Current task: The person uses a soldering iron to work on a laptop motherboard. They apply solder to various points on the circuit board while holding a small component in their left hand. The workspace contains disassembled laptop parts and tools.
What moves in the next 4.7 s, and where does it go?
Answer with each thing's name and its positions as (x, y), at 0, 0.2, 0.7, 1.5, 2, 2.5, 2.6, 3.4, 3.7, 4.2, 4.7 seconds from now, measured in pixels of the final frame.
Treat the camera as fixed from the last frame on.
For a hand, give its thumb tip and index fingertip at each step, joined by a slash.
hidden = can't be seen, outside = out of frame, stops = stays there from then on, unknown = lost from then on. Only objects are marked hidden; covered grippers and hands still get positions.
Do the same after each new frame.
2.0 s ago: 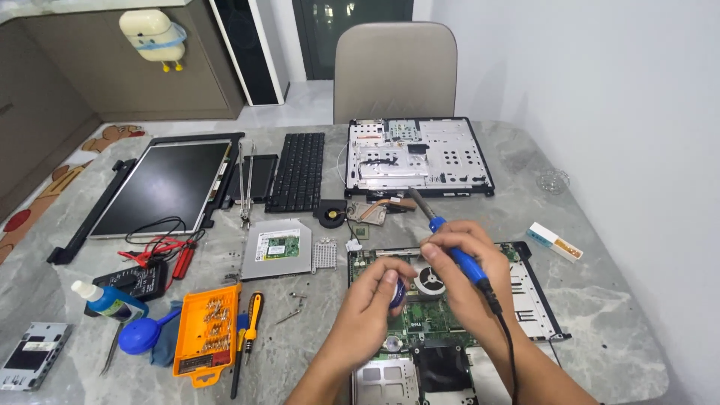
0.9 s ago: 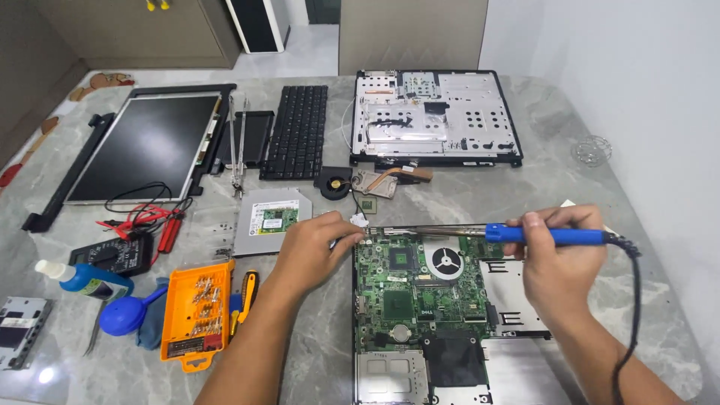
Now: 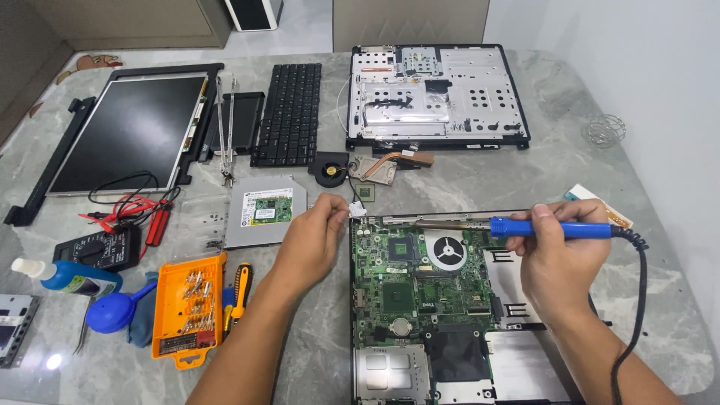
blue-handled soldering iron: (506, 227) (509, 227) (500, 231) (496, 231) (482, 236) (477, 241) (474, 243) stops
left hand: (342, 215)/(346, 215) (344, 214)/(355, 208) (366, 223)/(364, 226) (374, 231)/(371, 226) (378, 231)/(379, 227) (381, 232)/(381, 229) stops
right hand: (539, 205)/(560, 214) (544, 205)/(563, 215) (532, 209)/(552, 220) (528, 207)/(547, 220) (506, 214)/(526, 223) (498, 221)/(518, 234) (495, 221)/(518, 235) (489, 228)/(511, 243) stops

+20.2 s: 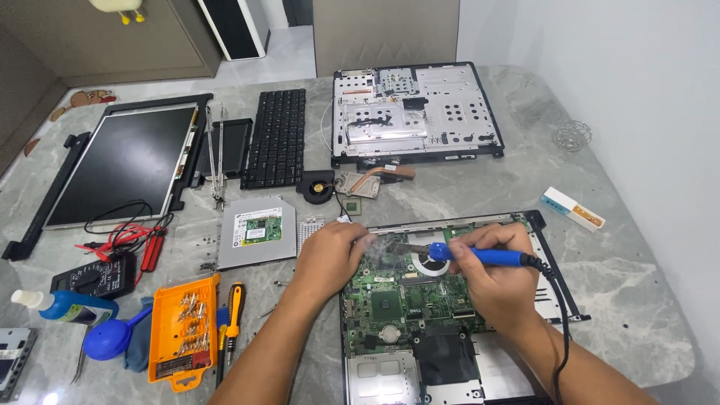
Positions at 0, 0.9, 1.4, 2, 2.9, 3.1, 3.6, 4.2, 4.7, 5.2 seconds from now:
left hand: (369, 240)/(369, 240) (360, 241)/(362, 237) (366, 245)/(362, 246) (367, 246)/(364, 246) (367, 247)/(364, 248) (364, 247)/(361, 249) (360, 252)/(363, 249) (367, 245)/(365, 246) (365, 244)/(364, 243) (354, 231)/(354, 229)
right hand: (456, 241)/(479, 248) (455, 240)/(478, 248) (456, 246)/(483, 248) (456, 247)/(483, 249) (456, 246)/(482, 251) (456, 247)/(484, 248) (457, 246)/(483, 247) (459, 248)/(486, 249) (464, 247)/(490, 248) (470, 242)/(492, 246)

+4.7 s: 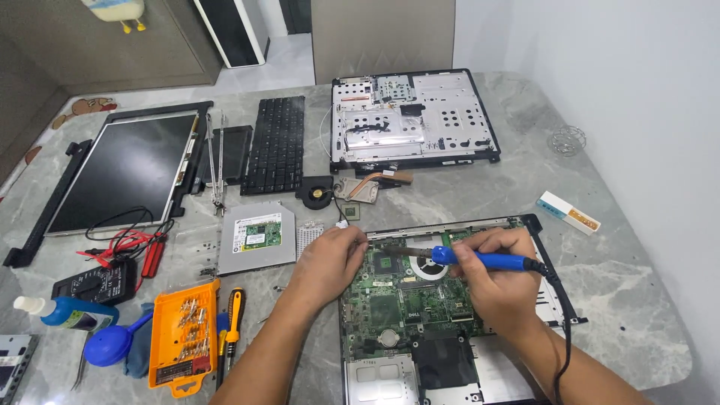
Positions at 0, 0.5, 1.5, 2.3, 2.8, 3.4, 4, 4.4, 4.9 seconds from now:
left hand: (364, 248)/(363, 247) (353, 235)/(353, 234) stops

